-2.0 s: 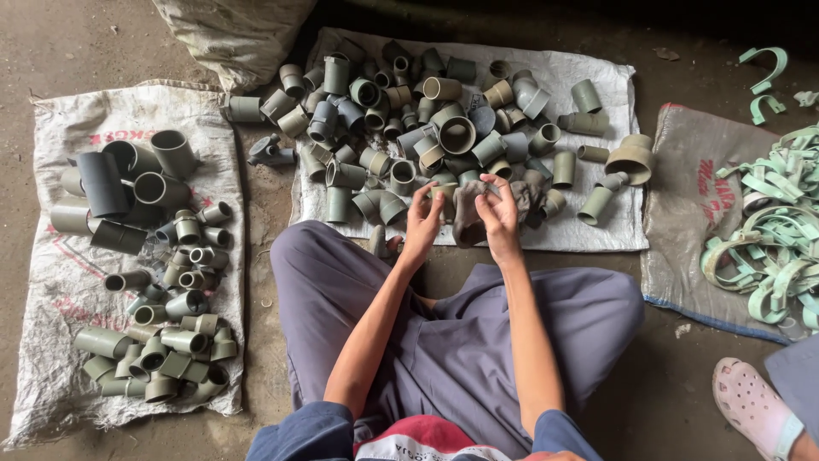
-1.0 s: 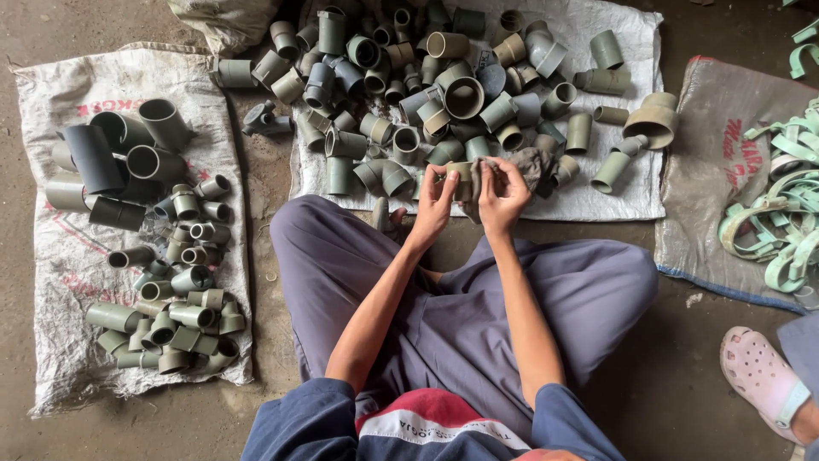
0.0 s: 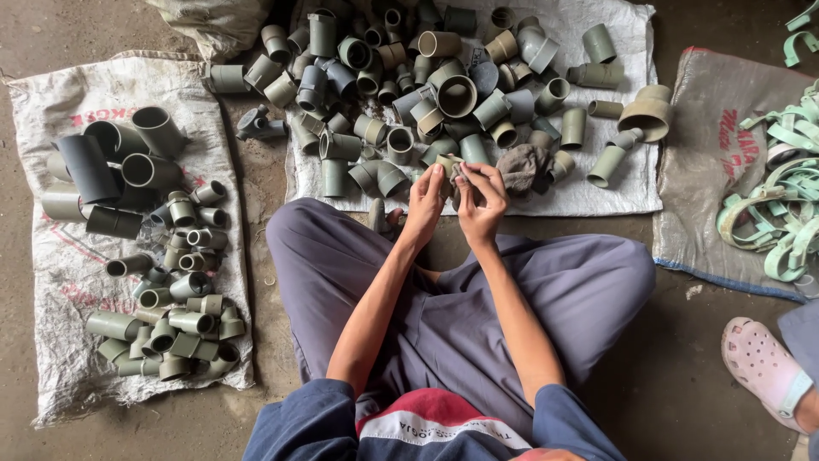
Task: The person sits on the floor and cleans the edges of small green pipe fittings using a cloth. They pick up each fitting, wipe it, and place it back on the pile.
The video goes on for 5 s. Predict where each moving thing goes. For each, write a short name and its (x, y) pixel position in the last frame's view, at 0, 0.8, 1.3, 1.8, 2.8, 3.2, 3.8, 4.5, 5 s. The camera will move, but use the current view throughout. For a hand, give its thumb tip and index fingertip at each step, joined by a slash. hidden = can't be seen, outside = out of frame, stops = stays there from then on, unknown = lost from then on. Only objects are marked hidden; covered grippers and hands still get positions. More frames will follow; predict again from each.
small olive reducer fitting: (449, 170) (449, 167) (447, 165) (455, 171) (450, 165) (453, 164) (461, 168) (452, 164) (470, 174)
left hand: (442, 166)/(454, 159) (454, 175)/(438, 155) (444, 169)/(441, 155) (463, 177)/(458, 165) (455, 173)/(439, 157) (447, 170)/(448, 171) (467, 178)/(462, 167) (469, 184)/(451, 156) (469, 191)/(473, 168)
right hand: (457, 172)/(461, 162) (465, 169)/(469, 163) (465, 171)/(466, 163) (473, 166)/(476, 160) (468, 168)/(472, 162) (472, 165)/(475, 159) (483, 160)/(484, 153) (472, 167)/(475, 160) (489, 166)/(491, 157)

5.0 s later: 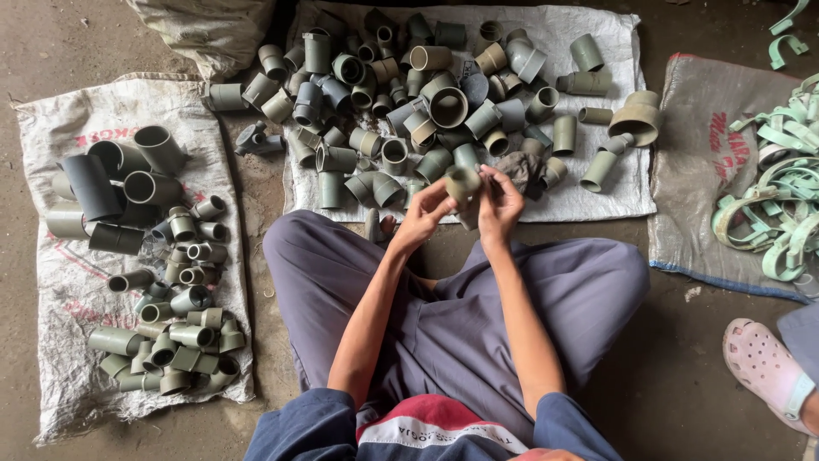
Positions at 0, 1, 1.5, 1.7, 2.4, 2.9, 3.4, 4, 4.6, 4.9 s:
small olive reducer fitting: (462, 183) (439, 183) (447, 183) (449, 174) (452, 182) (446, 182) (444, 184) (450, 180) (455, 180) (446, 182)
gray-brown cloth rag: (516, 170) (512, 187) stops
left hand: (462, 200)/(466, 177) (447, 189)/(429, 164) (453, 196)/(430, 152) (450, 185)/(443, 153) (460, 197)/(452, 162) (454, 190)/(444, 165) (456, 189)/(433, 166) (458, 190)/(443, 160) (453, 185)/(446, 157) (452, 191)/(433, 162)
right hand: (481, 175)/(482, 166) (447, 207)/(443, 200) (451, 207)/(445, 206) (454, 200)/(454, 192) (456, 204)/(457, 197) (444, 206)/(447, 200) (445, 205)/(443, 199) (452, 201)/(451, 194) (455, 204)/(455, 193) (445, 205)/(446, 191)

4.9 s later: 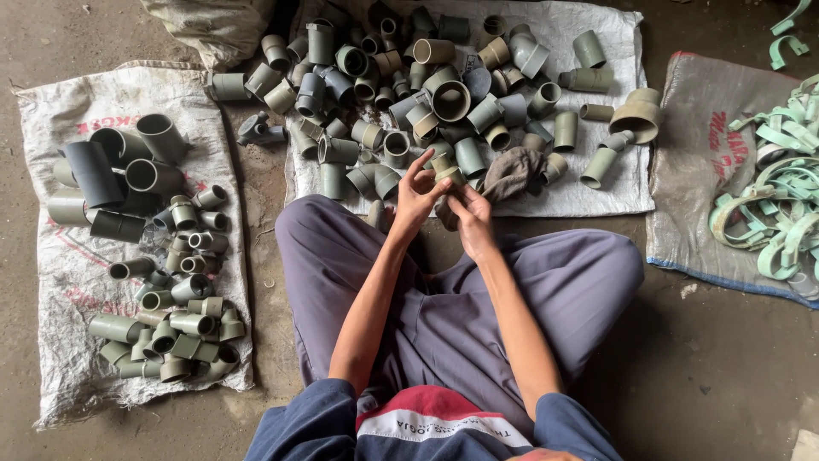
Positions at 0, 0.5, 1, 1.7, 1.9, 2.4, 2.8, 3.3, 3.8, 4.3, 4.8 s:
small olive reducer fitting: (445, 172) (446, 172) (454, 170) (429, 157) (445, 164) (452, 175) (453, 177) (448, 176) (452, 181) (460, 180) (452, 176)
left hand: (451, 181)/(432, 151) (453, 180)/(439, 162) (451, 178)/(440, 152) (425, 167)/(412, 144) (443, 172)/(429, 143) (458, 185)/(449, 154) (453, 182)/(449, 156) (439, 177)/(442, 155) (455, 185)/(447, 163) (454, 182)/(453, 179) (452, 177)/(454, 164)
right hand: (444, 194)/(445, 180) (447, 194)/(447, 186) (456, 190)/(456, 176) (470, 191)/(467, 173) (465, 184)/(461, 166) (462, 174)/(467, 165) (470, 167)/(472, 165) (479, 166)/(476, 162) (469, 168)/(471, 166) (476, 164)/(477, 161) (469, 169)/(470, 166)

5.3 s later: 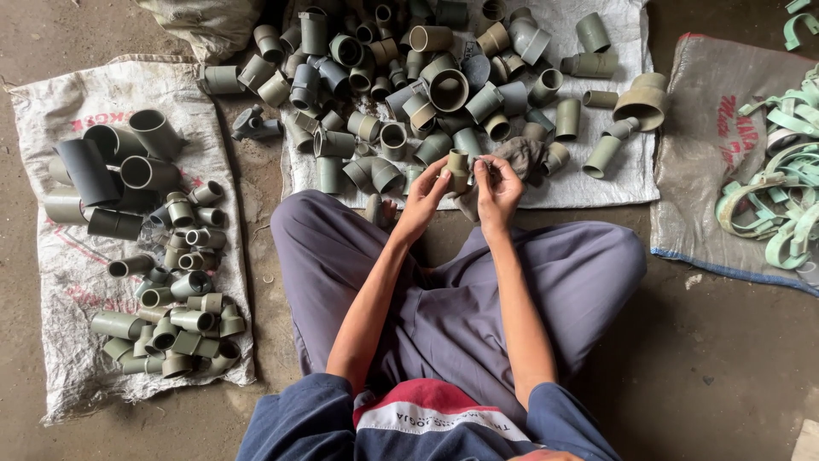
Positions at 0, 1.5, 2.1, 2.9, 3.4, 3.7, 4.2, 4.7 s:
small olive reducer fitting: (457, 172) (140, 320) (177, 318) stops
gray-brown cloth rag: (517, 158) (463, 204) (465, 209) (497, 195) (500, 199) (513, 179) stops
gray-green pipe coupling: (393, 140) (393, 140) (393, 140) (393, 140) (393, 140) (393, 140) (391, 146) (361, 129)
left hand: (451, 170)/(455, 154) (115, 328)/(95, 346) (262, 431)/outside (338, 425)/(346, 421) (274, 282)/(276, 294) (427, 182)/(407, 156) (405, 157)/(395, 129) (335, 118)/(328, 123)
right hand: (479, 161)/(480, 156) (444, 202)/(451, 196) (451, 215)/(458, 208) (476, 219)/(480, 216) (516, 180)/(519, 178) (540, 163)/(541, 161) (534, 155)/(536, 154) (543, 160)/(545, 158)

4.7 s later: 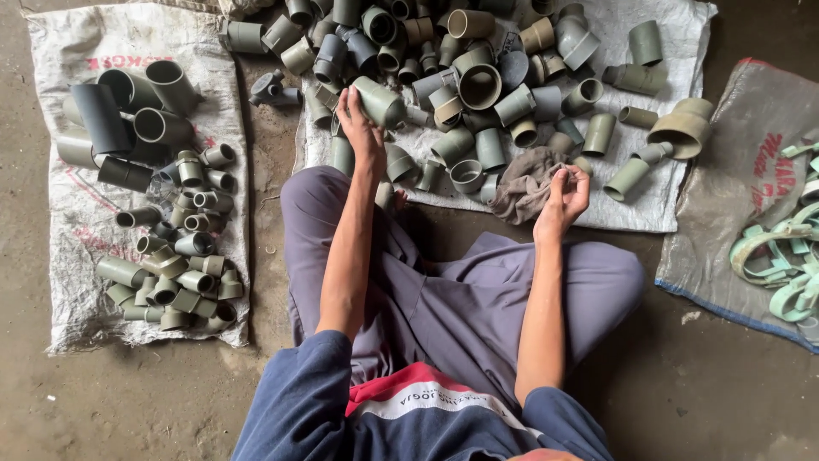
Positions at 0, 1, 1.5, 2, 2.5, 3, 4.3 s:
gray-brown cloth rag: (525, 184) (586, 205) (636, 181) (679, 153) (561, 227) stops
gray-green pipe coupling: (490, 149) (487, 144) (486, 142) (484, 146) (453, 168) (468, 193) (456, 186)
gray-green pipe coupling: (379, 101) (421, 138) stops
left hand: (350, 89)/(343, 92) (502, 176)/(507, 144) (498, 179)/(494, 131) (477, 182)/(481, 128) (449, 168)/(445, 148) (467, 188)/(473, 169) (442, 186)/(443, 161)
right hand: (563, 168)/(566, 166) (659, 199)/(665, 202) (747, 187)/(759, 192) (808, 115)/outside (479, 190)/(482, 190) (495, 184)/(494, 186) (466, 203)/(468, 202)

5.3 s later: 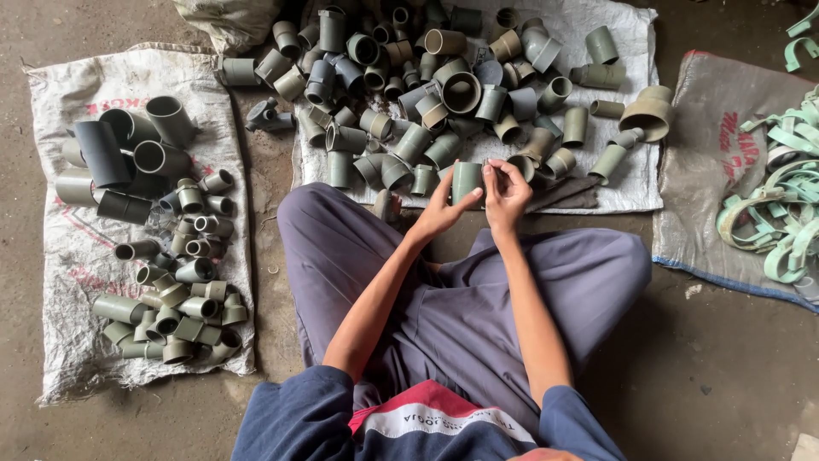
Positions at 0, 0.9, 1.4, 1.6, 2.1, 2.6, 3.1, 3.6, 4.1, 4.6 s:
gray-green pipe coupling: (467, 183) (459, 180) (464, 179) (452, 172) (446, 168) (468, 183) (458, 179) (467, 183) (460, 175) (466, 182)
left hand: (480, 192)/(460, 157) (461, 176)/(453, 163) (459, 176)/(460, 169) (439, 173)/(447, 172) (444, 170)/(432, 156) (456, 175)/(456, 184) (451, 180)/(459, 181) (459, 174)/(460, 161) (450, 180)/(450, 173) (457, 180)/(458, 179)
right hand: (487, 166)/(490, 162) (482, 160)/(483, 158) (488, 160)/(487, 159) (475, 172)/(474, 173) (458, 183)/(460, 183) (495, 163)/(493, 162) (484, 170)/(482, 173) (493, 169)/(492, 169) (485, 169)/(484, 171) (492, 173)/(494, 171)

